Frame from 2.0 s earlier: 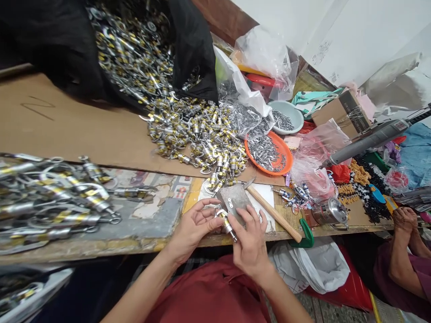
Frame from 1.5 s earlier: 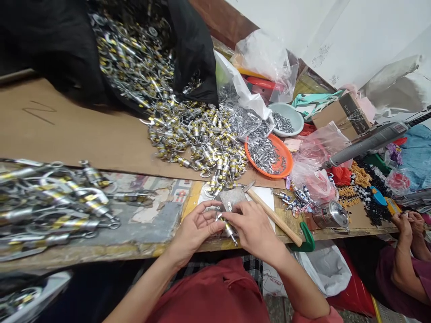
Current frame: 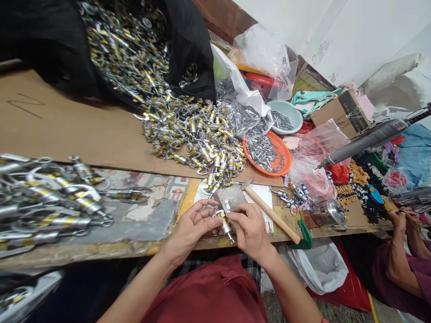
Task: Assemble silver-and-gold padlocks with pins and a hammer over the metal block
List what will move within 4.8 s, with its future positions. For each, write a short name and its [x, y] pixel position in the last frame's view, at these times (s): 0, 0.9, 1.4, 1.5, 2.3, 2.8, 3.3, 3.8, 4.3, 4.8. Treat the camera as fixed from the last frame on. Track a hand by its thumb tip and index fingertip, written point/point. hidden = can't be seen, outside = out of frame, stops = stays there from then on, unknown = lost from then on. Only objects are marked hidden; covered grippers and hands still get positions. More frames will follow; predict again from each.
left hand: [223, 218]/[217, 206] [223, 220]/[216, 207] [222, 222]/[216, 208] [222, 222]/[215, 208] [221, 222]/[214, 208] [221, 222]/[214, 207] [224, 221]/[219, 209] [224, 220]/[214, 205] [225, 221]/[212, 208] [223, 229]/[210, 211]
right hand: [233, 219]/[225, 217] [235, 220]/[225, 215] [236, 220]/[226, 215] [236, 220]/[226, 214] [237, 219]/[227, 214] [236, 220]/[227, 213] [255, 206]/[250, 201] [223, 200]/[221, 192] [238, 223]/[226, 217] [235, 224]/[224, 223]

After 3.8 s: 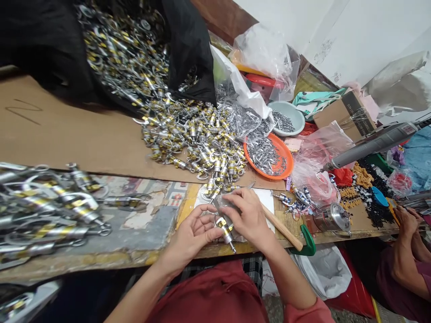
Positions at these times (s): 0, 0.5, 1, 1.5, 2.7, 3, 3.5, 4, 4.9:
silver-and-gold padlock: [226, 233] [227, 234] [225, 235] [222, 238] [222, 248] [220, 251] [225, 244] [220, 240] [224, 241]
left hand: [224, 227]/[215, 212] [226, 230]/[213, 214] [223, 238]/[210, 218] [227, 251]/[221, 227] [225, 257]/[223, 240] [224, 260]/[218, 243] [231, 253]/[224, 236] [220, 244]/[210, 229] [220, 242]/[213, 222]
right hand: [223, 207]/[222, 198] [239, 231]/[227, 225] [235, 233]/[224, 231] [234, 234]/[231, 234] [235, 240]/[221, 238] [234, 246]/[214, 246] [237, 237]/[221, 239] [257, 223]/[252, 216] [247, 195]/[244, 197]

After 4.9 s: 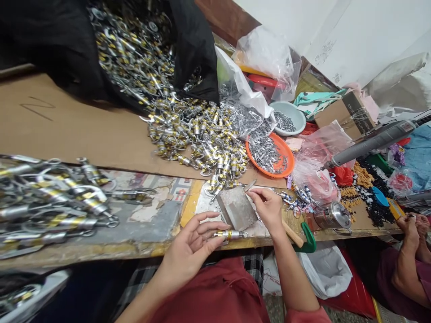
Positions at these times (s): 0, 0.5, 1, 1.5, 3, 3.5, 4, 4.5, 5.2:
silver-and-gold padlock: [227, 234] [221, 234] [219, 238] [220, 245] [203, 248] [199, 247] [199, 247] [202, 250] [232, 239]
left hand: [223, 235]/[216, 216] [222, 236]/[220, 212] [220, 241]/[225, 222] [218, 248]/[225, 223] [195, 247]/[195, 244] [190, 250]/[192, 246] [193, 249]/[195, 245] [200, 251]/[200, 247] [229, 233]/[225, 230]
right hand: [249, 191]/[246, 193] [229, 227]/[219, 231] [228, 237]/[218, 243] [229, 242]/[218, 245] [217, 243]/[204, 233] [204, 241]/[201, 234] [204, 240]/[202, 238] [202, 243]/[199, 241] [246, 211]/[235, 205]

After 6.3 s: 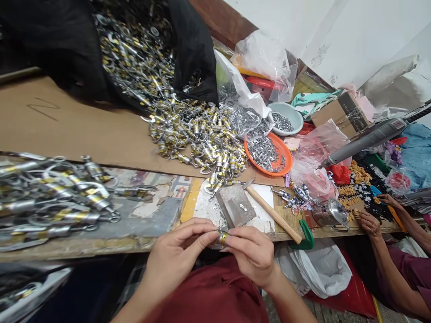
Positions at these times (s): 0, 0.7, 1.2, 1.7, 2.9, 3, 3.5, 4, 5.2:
silver-and-gold padlock: [222, 239] [222, 245] [220, 238] [226, 230] [227, 231] [228, 232] [232, 237] [231, 236] [226, 226]
small silver metal latch piece: [243, 207] [243, 207] [243, 207] hidden hidden hidden hidden hidden [239, 220]
left hand: [216, 233]/[217, 235] [218, 250]/[221, 234] [217, 241]/[208, 216] [227, 232]/[222, 213] [229, 235]/[227, 221] [230, 236]/[228, 223] [232, 242]/[233, 233] [231, 241]/[230, 229] [229, 230]/[218, 217]
right hand: [229, 245]/[221, 243] [222, 254]/[223, 244] [241, 229]/[235, 221] [248, 213]/[234, 206] [258, 218]/[245, 215] [257, 221]/[244, 218] [255, 223]/[244, 220] [256, 224]/[243, 220] [247, 226]/[246, 217]

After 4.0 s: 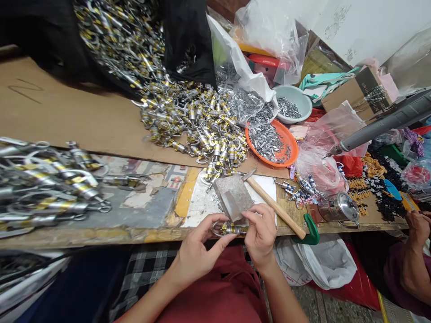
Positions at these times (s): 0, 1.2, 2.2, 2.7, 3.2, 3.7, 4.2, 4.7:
silver-and-gold padlock: [230, 230] [223, 220] [227, 220] [223, 217] [220, 215] [221, 223] [222, 228] [227, 218]
left hand: [229, 235]/[228, 222] [226, 225]/[215, 209] [227, 223]/[218, 207] [226, 225]/[224, 205] [225, 224]/[224, 208] [225, 230]/[223, 216] [226, 238]/[226, 207] [227, 224]/[226, 199]
right hand: [257, 218]/[241, 214] [246, 220]/[245, 211] [243, 211]/[233, 202] [239, 225]/[221, 218] [234, 229]/[219, 227] [239, 227]/[222, 224] [234, 245]/[226, 247] [238, 234]/[230, 233]

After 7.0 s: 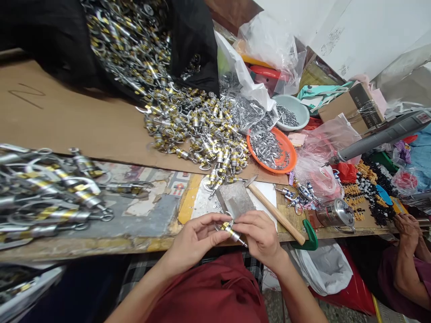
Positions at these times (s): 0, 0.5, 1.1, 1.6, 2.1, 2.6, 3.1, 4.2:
silver-and-gold padlock: [230, 231] [230, 231] [229, 232] [230, 233] [230, 231] [230, 227] [229, 225] [222, 233]
left hand: [230, 235]/[231, 222] [230, 234]/[230, 221] [230, 235]/[227, 221] [229, 233]/[226, 220] [228, 232]/[225, 214] [229, 227]/[227, 208] [230, 225]/[227, 198] [225, 233]/[220, 201]
right hand: [244, 228]/[230, 230] [242, 228]/[228, 231] [243, 230]/[230, 231] [242, 230]/[230, 232] [242, 228]/[230, 229] [257, 216]/[249, 215] [234, 216]/[225, 211] [236, 227]/[226, 225]

